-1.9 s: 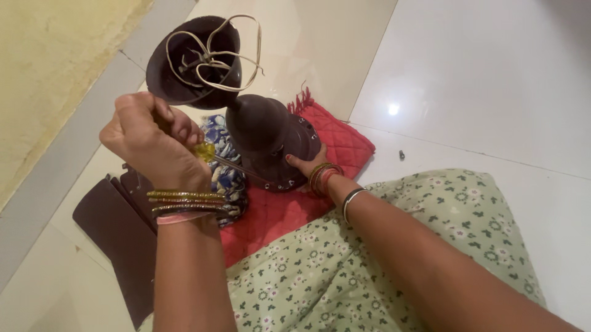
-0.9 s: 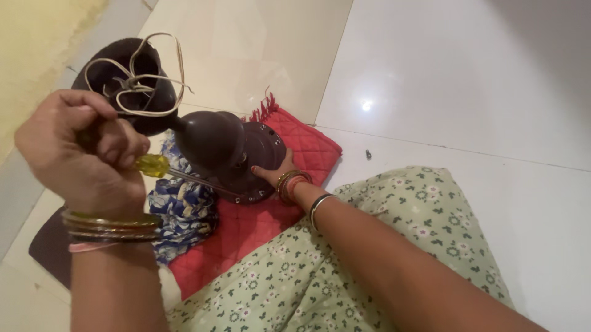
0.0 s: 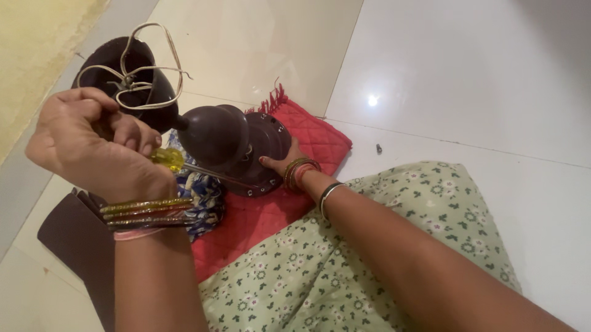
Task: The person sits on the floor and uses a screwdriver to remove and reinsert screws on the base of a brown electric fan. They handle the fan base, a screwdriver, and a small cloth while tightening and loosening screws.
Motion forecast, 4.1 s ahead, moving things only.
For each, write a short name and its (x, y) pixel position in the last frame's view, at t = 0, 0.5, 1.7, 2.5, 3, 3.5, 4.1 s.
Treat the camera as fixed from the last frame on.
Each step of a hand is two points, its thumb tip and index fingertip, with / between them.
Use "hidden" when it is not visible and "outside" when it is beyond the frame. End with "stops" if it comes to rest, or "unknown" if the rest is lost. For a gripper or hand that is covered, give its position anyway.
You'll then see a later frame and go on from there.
brown ceiling fan body: (212, 134) (214, 135) (230, 130) (227, 129) stops
yellow-handled screwdriver: (183, 164) (174, 171) (167, 183) (177, 176) (172, 175) (175, 171) (159, 182)
left hand: (82, 105)/(99, 118) (55, 119)/(77, 121) (55, 145)/(83, 158) (82, 125)/(100, 152) (80, 111)/(95, 143) (71, 97)/(104, 133) (52, 123)/(59, 130)
right hand: (261, 161)/(292, 136) (260, 160)/(294, 134) (265, 158)/(300, 139) (261, 158)/(304, 142) stops

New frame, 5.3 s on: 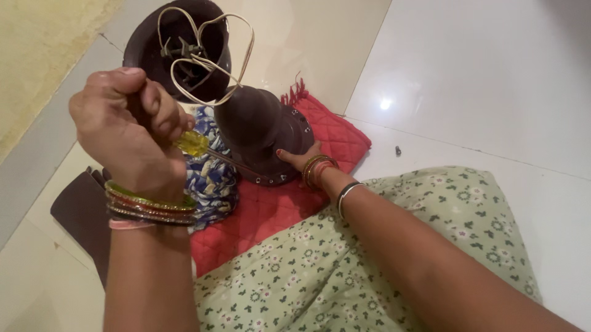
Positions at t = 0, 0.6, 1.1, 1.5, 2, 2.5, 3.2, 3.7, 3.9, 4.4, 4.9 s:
brown ceiling fan body: (248, 115) (254, 123) (246, 114) (237, 123) (237, 123) (229, 105) (233, 114) (225, 107) (225, 112) (229, 107) (223, 114)
yellow-handled screwdriver: (207, 150) (207, 157) (129, 205) (188, 240) (245, 227) (257, 207) stops
left hand: (119, 70)/(134, 100) (133, 79)/(151, 115) outside (107, 258)/(111, 260) (200, 204)/(197, 198) (257, 174)/(254, 172) (244, 178)/(236, 178) (226, 171)/(217, 162) (227, 173)/(218, 166) (225, 166)/(217, 151) (265, 181)/(206, 144)
right hand: (279, 153)/(321, 141) (281, 151)/(315, 141) (299, 153)/(301, 156) (262, 196)/(286, 205) (272, 206)/(305, 199) (283, 181)/(297, 177) (293, 146)/(298, 128) (270, 171)/(290, 150) (291, 145)/(303, 124) (294, 158)/(303, 145) (308, 128)/(300, 123)

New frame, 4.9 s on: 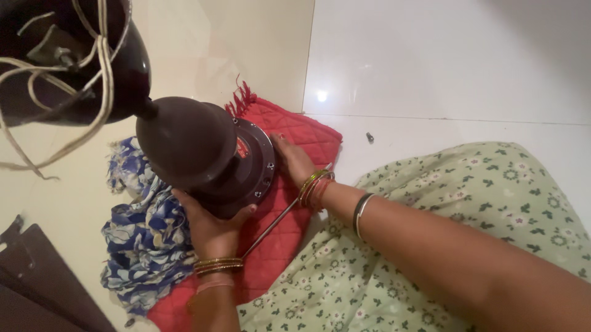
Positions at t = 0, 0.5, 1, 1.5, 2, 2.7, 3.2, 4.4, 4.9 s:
brown ceiling fan body: (185, 143) (188, 138) (190, 131) (179, 130) stops
blue and white floral cloth: (148, 226) (148, 226) (148, 226) (148, 226) (148, 226) (148, 226) (148, 226) (165, 214) (250, 196)
small metal screw: (369, 137) (369, 137) (369, 137) (369, 137) (369, 137) (359, 123) (279, 161) (262, 177) hidden
left hand: (255, 205)/(172, 184) (256, 203)/(180, 185) (275, 179)/(262, 169) (273, 174)/(261, 165) (278, 164)/(270, 150) (270, 160)/(265, 151) (274, 158)/(272, 149) (134, 227)/(137, 230) (244, 178)/(233, 178)
right hand: (281, 135)/(268, 133) (289, 139)/(275, 139) (293, 141)/(275, 151) (289, 137)/(273, 152) (331, 141)/(329, 136) (355, 122)/(358, 122) (280, 164)/(274, 154) (270, 176)/(264, 170) (263, 165)/(257, 160)

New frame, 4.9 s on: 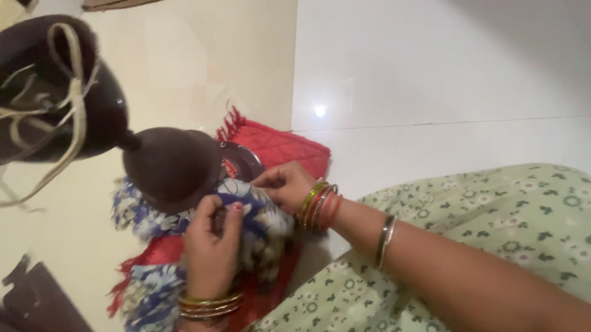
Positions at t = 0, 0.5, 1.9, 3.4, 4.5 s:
blue and white floral cloth: (242, 231) (265, 213) (265, 225) (281, 221) (302, 228)
small metal screw: hidden hidden hidden (258, 176) (274, 165)
left hand: (236, 209)/(226, 208) (244, 191)/(240, 191) (231, 191)/(229, 193) (251, 191)/(241, 170) (269, 188)/(260, 173)
right hand: (257, 192)/(251, 187) (260, 184)/(252, 178) (259, 183)/(250, 174) (255, 183)/(247, 171) (264, 164)/(260, 169)

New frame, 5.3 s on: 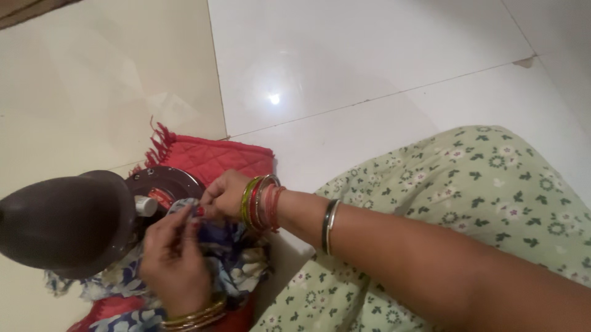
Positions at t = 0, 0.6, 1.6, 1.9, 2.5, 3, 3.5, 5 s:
blue and white floral cloth: (222, 254) (217, 265) (220, 261) (223, 261) (222, 261) (216, 256) (215, 261) (212, 270)
small metal screw: (196, 208) (178, 216) hidden hidden hidden (169, 220) hidden (186, 221)
left hand: (194, 220)/(185, 206) (171, 224)/(175, 222) (171, 218)/(174, 215) (182, 217)/(179, 212) (185, 216)/(178, 211) (163, 221)/(164, 221) (157, 226)/(164, 226) (177, 224)/(177, 221)
right hand: (198, 213)/(201, 215) (186, 217)/(188, 212) (179, 208)/(191, 211) (175, 199)/(196, 220) (174, 199)/(189, 222) (172, 217)/(190, 226) (180, 227)/(184, 220) (198, 225)/(192, 218)

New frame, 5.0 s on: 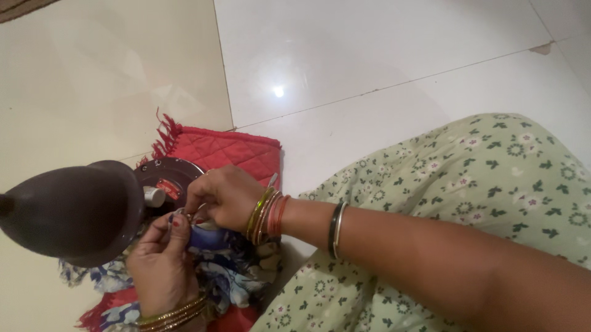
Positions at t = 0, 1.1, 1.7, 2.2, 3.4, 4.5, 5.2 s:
blue and white floral cloth: (214, 263) (140, 289) stops
small metal screw: (187, 214) (217, 194) (196, 200) (186, 196) (184, 202) (171, 204) (226, 226)
left hand: (179, 216)/(179, 213) (216, 207)/(209, 195) (197, 204)/(191, 202) (191, 203)/(180, 194) (182, 209)/(177, 199) (170, 214)/(166, 205) (213, 230)/(213, 222)
right hand: (200, 217)/(194, 210) (206, 174)/(203, 184) (199, 186)/(186, 176) (193, 193)/(192, 188) (198, 186)/(191, 197) (209, 183)/(199, 183) (238, 204)/(237, 200)

